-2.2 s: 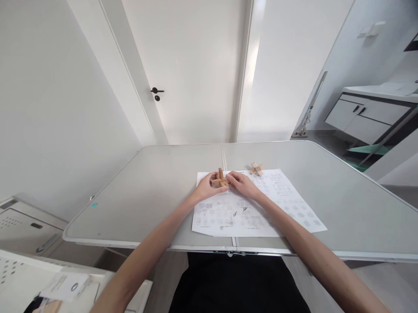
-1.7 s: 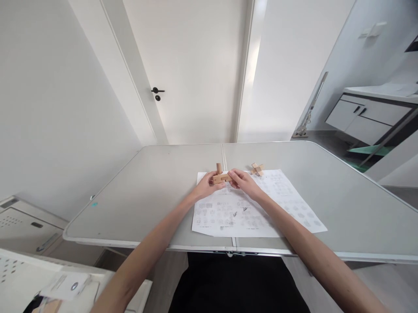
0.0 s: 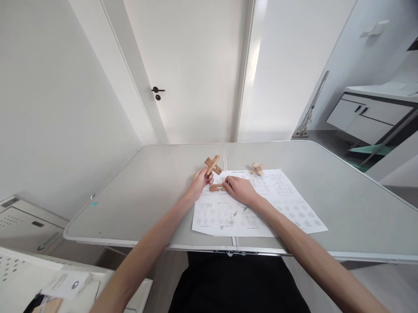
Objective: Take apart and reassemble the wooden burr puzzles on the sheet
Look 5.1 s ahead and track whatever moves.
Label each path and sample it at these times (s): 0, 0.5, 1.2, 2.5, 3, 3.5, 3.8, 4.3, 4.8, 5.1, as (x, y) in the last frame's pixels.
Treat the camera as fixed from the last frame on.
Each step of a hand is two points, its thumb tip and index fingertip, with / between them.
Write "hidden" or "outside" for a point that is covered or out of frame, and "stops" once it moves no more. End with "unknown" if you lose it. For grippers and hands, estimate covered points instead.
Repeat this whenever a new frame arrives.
darker flat-slat wooden burr puzzle: (213, 165) (216, 168) (216, 171) (222, 188) (221, 189) (220, 189) (216, 185) (204, 176) (199, 175) (199, 175)
left hand: (209, 166)/(209, 176) (212, 168)/(210, 178) (211, 167)/(207, 176) (222, 193)/(213, 194) (223, 193)/(217, 190) (220, 194)/(220, 185) (218, 188)/(214, 181) (208, 176)/(201, 173) (222, 190)/(223, 190) (222, 191)/(223, 191)
right hand: (224, 182)/(227, 186) (224, 177)/(223, 176) (223, 178)/(225, 183) (227, 179)/(226, 183) (226, 180)/(225, 182) (226, 182)/(221, 182) (227, 180)/(224, 176) (227, 182)/(225, 177) (229, 180)/(227, 178) (235, 175)/(235, 170)

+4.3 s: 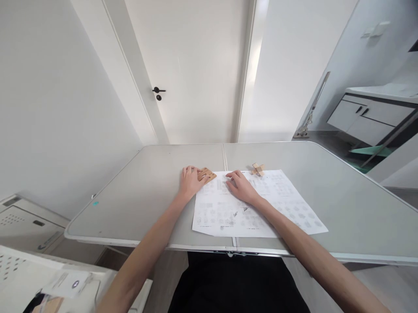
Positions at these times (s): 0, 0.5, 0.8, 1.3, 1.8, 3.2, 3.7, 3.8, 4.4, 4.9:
lighter chunky wooden burr puzzle: (258, 170) (258, 170) (258, 170) (258, 170) hidden (224, 171) (220, 178) stops
left hand: (209, 176)/(202, 173) (223, 190)/(224, 190) (223, 191)/(224, 191) (222, 192)/(223, 192) (222, 192)/(223, 192) (223, 179)/(218, 172) (226, 184)/(224, 172) stops
right hand: (228, 182)/(226, 178) (230, 180)/(228, 178) (235, 175)/(236, 171) (241, 172)/(250, 166) unknown

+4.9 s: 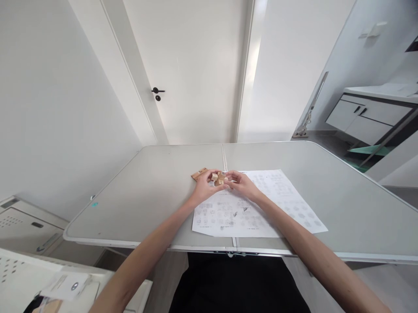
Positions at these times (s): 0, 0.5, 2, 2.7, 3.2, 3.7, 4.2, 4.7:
left hand: (228, 186)/(221, 173) (228, 186)/(221, 172) (225, 179)/(227, 180) (223, 178)/(228, 181) (221, 176)/(227, 181) (222, 174)/(227, 179) (215, 170)/(225, 174) (220, 176)/(221, 166)
right hand: (224, 181)/(223, 178) (225, 181)/(225, 178) (221, 189)/(220, 177) (220, 190)/(219, 177) (219, 190)/(220, 173) (219, 188)/(221, 171) (221, 185)/(223, 169) (227, 177)/(225, 174)

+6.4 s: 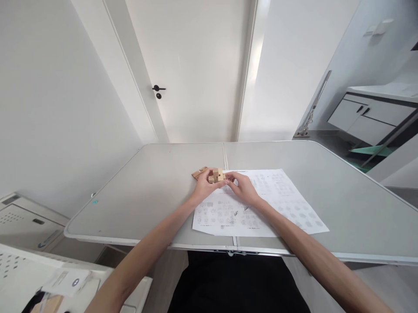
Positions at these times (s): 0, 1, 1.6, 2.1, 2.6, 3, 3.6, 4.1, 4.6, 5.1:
lighter chunky wooden burr puzzle: (217, 177) (218, 176) (213, 175) (214, 175) (219, 181) (220, 181) (224, 179) (226, 179) (223, 182) (223, 184)
left hand: (227, 182)/(220, 173) (226, 180)/(222, 173) (208, 164)/(215, 169) (210, 164)/(216, 170) (216, 169)/(221, 172) (219, 171)/(221, 173) (224, 184)/(226, 180) (225, 185)/(229, 184) (219, 174)/(218, 172) (220, 178)/(219, 176)
right hand: (225, 179)/(224, 178) (222, 184)/(221, 170) (225, 178)/(229, 168) (223, 189)/(223, 178) (224, 180)/(223, 179) (225, 177)/(228, 181) (229, 171)/(234, 181) (234, 168)/(232, 176) (233, 173)/(236, 180) (231, 178)/(234, 185)

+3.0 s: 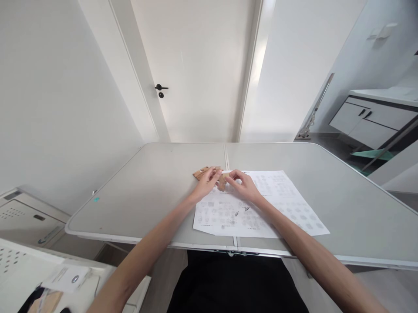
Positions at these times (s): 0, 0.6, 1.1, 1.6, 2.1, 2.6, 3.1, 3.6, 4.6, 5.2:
left hand: (221, 172)/(223, 174) (226, 184)/(228, 180) (226, 185)/(230, 184) (221, 174)/(220, 172) (221, 178)/(221, 176) (221, 180)/(222, 177) (221, 180)/(222, 177) (219, 180)/(221, 179) (190, 166)/(194, 166) (192, 167)/(194, 166)
right hand: (227, 177)/(229, 182) (231, 172)/(235, 181) (235, 169)/(234, 176) (234, 173)/(237, 181) (232, 178)/(235, 186) (231, 178)/(232, 184) (231, 178)/(230, 183) (230, 179)/(228, 182) (235, 181)/(231, 184) (233, 184)/(230, 187)

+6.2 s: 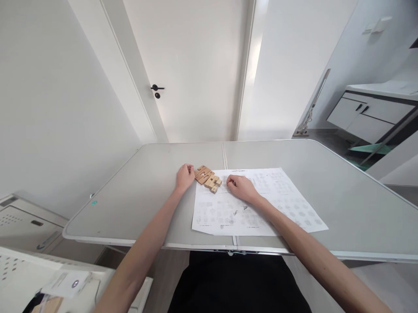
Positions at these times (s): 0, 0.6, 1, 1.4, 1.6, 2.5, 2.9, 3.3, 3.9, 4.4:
darker flat-slat wooden burr puzzle: (203, 174) (203, 174) (203, 174) (203, 174) (203, 174) (201, 174) (195, 176) stops
left hand: (192, 168)/(193, 168) (192, 168)/(194, 168) (194, 169)/(194, 169) (196, 169)/(196, 170) (196, 169)/(196, 170) (206, 177)/(199, 172) (198, 179)/(191, 175) stops

